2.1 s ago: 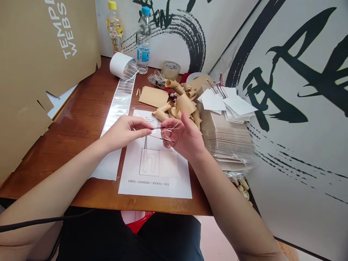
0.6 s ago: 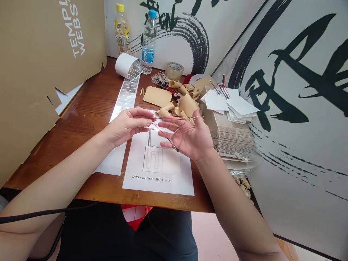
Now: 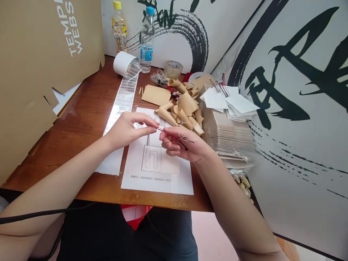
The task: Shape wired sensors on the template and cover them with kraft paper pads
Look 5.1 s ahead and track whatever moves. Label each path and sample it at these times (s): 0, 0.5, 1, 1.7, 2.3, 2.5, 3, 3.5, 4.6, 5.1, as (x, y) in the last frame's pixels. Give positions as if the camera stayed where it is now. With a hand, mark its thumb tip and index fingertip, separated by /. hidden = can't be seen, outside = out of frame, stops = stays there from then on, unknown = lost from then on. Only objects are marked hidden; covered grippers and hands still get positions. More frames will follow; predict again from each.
wired sensor with red and black leads and white loop: (173, 135) (170, 134) (172, 138) (167, 132) (152, 128) (150, 127) (150, 128) (151, 131) (152, 134) (153, 137)
left hand: (157, 130)/(159, 130) (154, 127)/(154, 130) (157, 133)/(156, 137) (149, 126)/(148, 129) (148, 124)/(146, 123) (147, 123)/(146, 124) (144, 126)/(147, 127) (147, 129)/(148, 130) stops
right hand: (162, 129)/(162, 139) (161, 129)/(160, 138) (158, 130)/(160, 138) (160, 131)/(157, 137) (160, 134)/(155, 129) (157, 130)/(153, 127) (155, 131)/(150, 133) (155, 133)/(154, 135) (158, 134)/(156, 128) (161, 155)/(168, 155)

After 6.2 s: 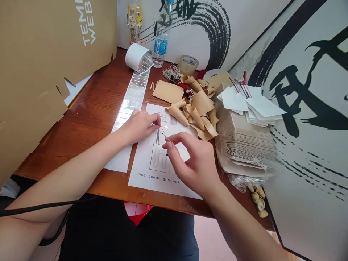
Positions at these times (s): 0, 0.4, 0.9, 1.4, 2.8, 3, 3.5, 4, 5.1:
left hand: (158, 126)/(157, 126) (158, 126)/(158, 126) (155, 126)/(157, 125) (157, 128)/(160, 124) (157, 127)/(160, 122) (157, 127)/(160, 122) (158, 127)/(160, 122) (157, 128)/(161, 121) (157, 126)/(165, 111)
right hand: (170, 143)/(168, 150) (172, 144)/(175, 152) (169, 157)/(169, 167) (189, 140)/(180, 139) (187, 132)/(186, 116) (178, 134)/(181, 118) (175, 128)/(181, 140) (163, 140)/(158, 139) (159, 145)/(154, 146)

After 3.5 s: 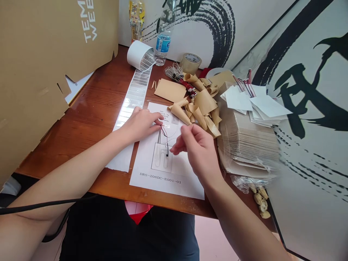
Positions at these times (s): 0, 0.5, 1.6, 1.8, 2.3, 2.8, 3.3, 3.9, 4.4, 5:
left hand: (159, 126)/(162, 121) (159, 127)/(163, 120) (159, 125)/(167, 109) (159, 124)/(168, 112) (156, 122)/(164, 116) (159, 125)/(165, 117) (160, 125)/(165, 118) (158, 128)/(165, 119) (164, 139)/(165, 118) (167, 139)/(165, 118)
right hand: (178, 127)/(183, 140) (165, 139)/(160, 139) (160, 145)/(156, 145) (160, 145)/(155, 145) (167, 144)/(161, 152) (162, 150)/(158, 156) (163, 149)/(159, 156) (165, 145)/(161, 148) stops

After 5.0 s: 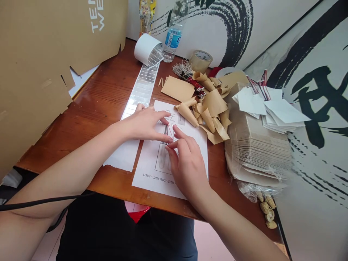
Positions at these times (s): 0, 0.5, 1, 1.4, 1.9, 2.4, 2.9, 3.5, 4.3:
left hand: (174, 139)/(171, 117) (166, 126)/(171, 118) (174, 136)/(171, 119) (171, 128)/(171, 118) (166, 125)/(171, 117) (165, 124)/(171, 117) (165, 133)/(170, 118) (165, 125)/(170, 116) (167, 129)/(170, 117)

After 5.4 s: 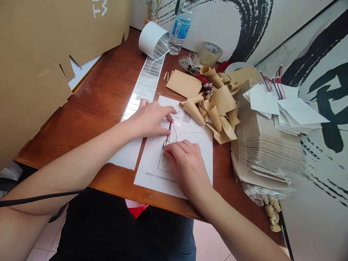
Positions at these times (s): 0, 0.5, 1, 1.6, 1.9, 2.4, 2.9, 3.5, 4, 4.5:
left hand: (170, 133)/(175, 115) (169, 133)/(175, 116) (170, 133)/(175, 116) (170, 133)/(175, 116) (169, 133)/(175, 115) (169, 123)/(175, 115) (169, 129)/(175, 115) (170, 123)/(173, 117) (171, 125)/(173, 122) (168, 128)/(174, 121)
right hand: (170, 149)/(165, 156) (170, 150)/(165, 157) (175, 149)/(167, 150) (170, 146)/(168, 151) (170, 148)/(168, 152) (167, 151)/(167, 152) (168, 150)/(167, 152) (169, 150)/(168, 153) (171, 150)/(167, 153) (175, 147)/(170, 148)

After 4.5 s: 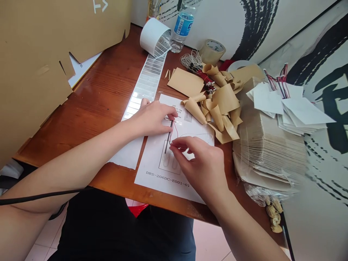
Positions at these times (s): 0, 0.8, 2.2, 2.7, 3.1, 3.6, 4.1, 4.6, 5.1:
left hand: (170, 127)/(175, 120) (174, 121)/(175, 120) (174, 134)/(175, 120) (173, 136)/(175, 121) (173, 140)/(175, 124) (172, 145)/(177, 122) (172, 146)/(178, 122) (170, 148)/(178, 122) (170, 148)/(178, 120)
right hand: (176, 147)/(171, 147) (175, 150)/(170, 155) (176, 154)/(171, 157) (177, 156)/(171, 159) (176, 157)/(171, 159) (176, 156)/(172, 162) (178, 159)/(171, 166) (176, 162)/(168, 166) (178, 163)/(167, 164)

